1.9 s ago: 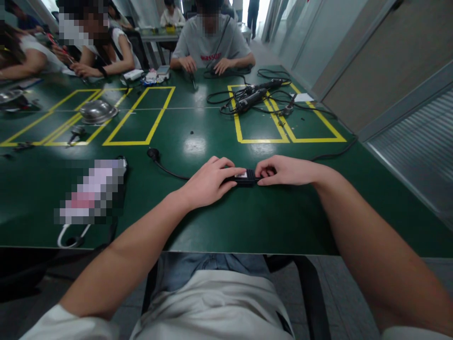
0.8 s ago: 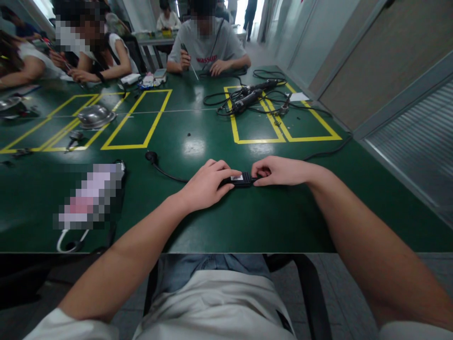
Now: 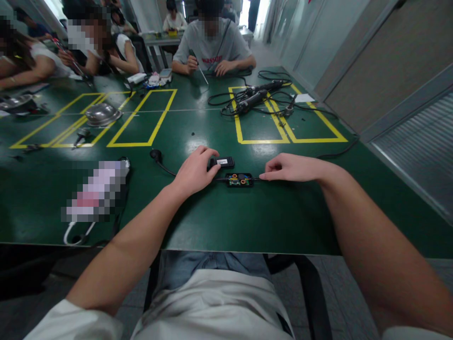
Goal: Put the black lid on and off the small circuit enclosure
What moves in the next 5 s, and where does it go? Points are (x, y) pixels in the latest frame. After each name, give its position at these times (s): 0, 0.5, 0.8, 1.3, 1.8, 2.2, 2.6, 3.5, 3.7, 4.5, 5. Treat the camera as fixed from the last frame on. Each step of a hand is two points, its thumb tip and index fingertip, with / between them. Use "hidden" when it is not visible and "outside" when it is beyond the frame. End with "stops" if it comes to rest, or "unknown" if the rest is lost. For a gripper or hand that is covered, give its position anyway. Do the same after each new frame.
black lid with white label: (222, 162) (223, 163) (223, 163) (223, 163) (223, 163) (223, 163) (223, 163) (242, 170) (238, 177) (224, 165) (224, 164)
left hand: (217, 165)/(218, 159) (223, 176)/(207, 181) (224, 173)/(206, 178) (222, 177)/(204, 182) (222, 179)/(205, 181) (221, 179)/(206, 180) (219, 167)/(225, 160) (238, 176)/(248, 160) (236, 180)/(246, 170) (220, 169)/(223, 159) (223, 178)/(206, 186)
right hand: (254, 183)/(270, 184) (254, 182)/(277, 182) (257, 179)/(278, 179) (255, 180)/(277, 179) stops

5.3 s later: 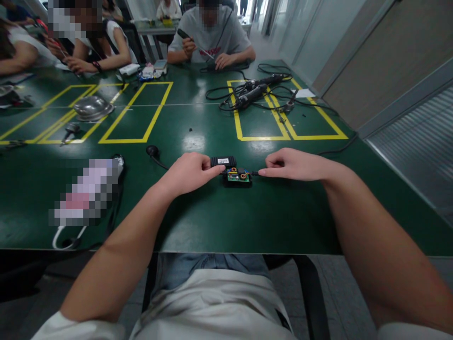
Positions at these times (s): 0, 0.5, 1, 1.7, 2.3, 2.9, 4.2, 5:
black lid with white label: (223, 161) (223, 162) (239, 157) (229, 162) (224, 164) (224, 164) (224, 164) (230, 157)
left hand: (222, 168)/(204, 178) (221, 164)/(220, 161) (231, 168)/(239, 145) (224, 170)/(226, 153) (220, 176)/(203, 183) (220, 176)/(204, 182) (212, 182)/(215, 183) (223, 166)/(231, 154)
right hand: (252, 177)/(279, 174) (250, 184)/(272, 180) (248, 184)/(269, 180) (248, 184)/(269, 183) (245, 181)/(271, 180) (246, 180)/(271, 179) (246, 184)/(254, 182) (249, 187)/(253, 182)

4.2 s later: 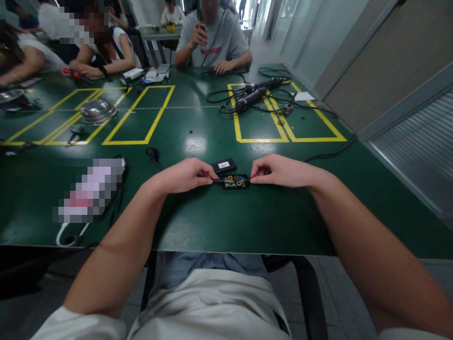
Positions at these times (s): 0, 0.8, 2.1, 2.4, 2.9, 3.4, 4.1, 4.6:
black lid with white label: (224, 165) (229, 158) (234, 169) (220, 164) stops
left hand: (211, 183)/(215, 184) (222, 167)/(230, 156) (229, 174)/(236, 162) (214, 168)/(220, 155) (221, 180)/(207, 186) (218, 176)/(208, 183) (219, 180)/(205, 184) (217, 168)/(223, 162)
right hand: (244, 186)/(253, 183) (248, 188)/(253, 184) (247, 190)/(255, 184) (247, 184)/(259, 185) (243, 182)/(266, 183) (246, 179)/(267, 180) (246, 182)/(268, 180) (245, 183)/(261, 181)

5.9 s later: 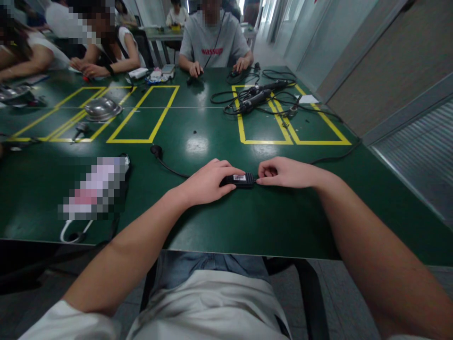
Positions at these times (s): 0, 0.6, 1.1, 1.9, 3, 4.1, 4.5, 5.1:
black lid with white label: (240, 178) (228, 166) (231, 167) (231, 167) (231, 167) (226, 164) (238, 173) (241, 178)
left hand: (234, 186)/(245, 177) (222, 170)/(227, 163) (221, 180)/(212, 183) (223, 178)/(214, 184) (216, 182)/(220, 182) (219, 170)/(222, 167) (229, 178)/(239, 171) (232, 184)/(242, 177)

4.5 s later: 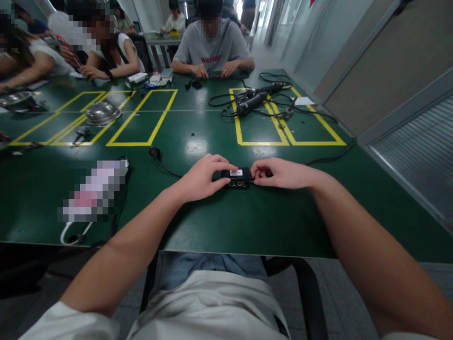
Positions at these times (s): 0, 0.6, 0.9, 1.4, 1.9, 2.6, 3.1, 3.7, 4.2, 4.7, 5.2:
black lid with white label: (236, 174) (239, 179) (230, 165) (225, 166) (225, 166) (226, 166) (234, 167) (240, 180) stops
left hand: (228, 179)/(237, 172) (230, 185)/(240, 178) (224, 172)/(228, 165) (219, 180)/(208, 184) (220, 176)/(210, 182) (220, 171)/(222, 170) (227, 173)/(235, 167) (233, 184)/(243, 181) (233, 185)/(241, 181) (220, 177)/(234, 169) (220, 179)/(235, 174)
right hand: (251, 186)/(253, 182) (250, 187)/(252, 183) (248, 187)/(253, 185) (245, 184)/(264, 187) (246, 180)/(266, 184) (246, 184)/(261, 184) stops

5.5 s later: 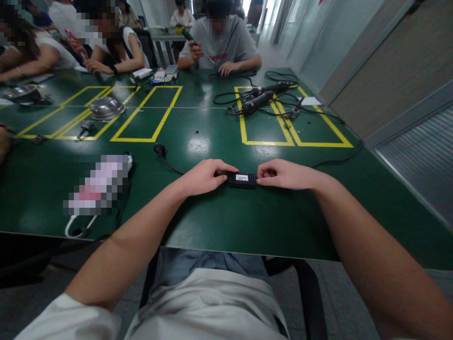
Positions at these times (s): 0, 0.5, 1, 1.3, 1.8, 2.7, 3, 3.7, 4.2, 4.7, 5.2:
black lid with white label: (242, 178) (242, 179) (242, 179) (243, 179) (230, 165) (230, 166) (230, 166) (230, 166) (227, 167) (242, 181) (242, 180)
left hand: (223, 178)/(238, 173) (233, 187)/(238, 174) (234, 187)/(237, 176) (233, 188)/(236, 177) (223, 170)/(222, 163) (225, 180)/(212, 186) (225, 179)/(213, 185) (225, 180)/(212, 181) (224, 171)/(230, 165) (237, 187)/(247, 179) (238, 186)/(246, 178)
right hand: (252, 186)/(262, 185) (252, 189)/(248, 177) (246, 190)/(248, 180) (245, 189)/(248, 180) (250, 184)/(261, 183) (249, 184)/(273, 185) (249, 184)/(273, 184) (250, 186)/(274, 185) (252, 187)/(270, 186) stops

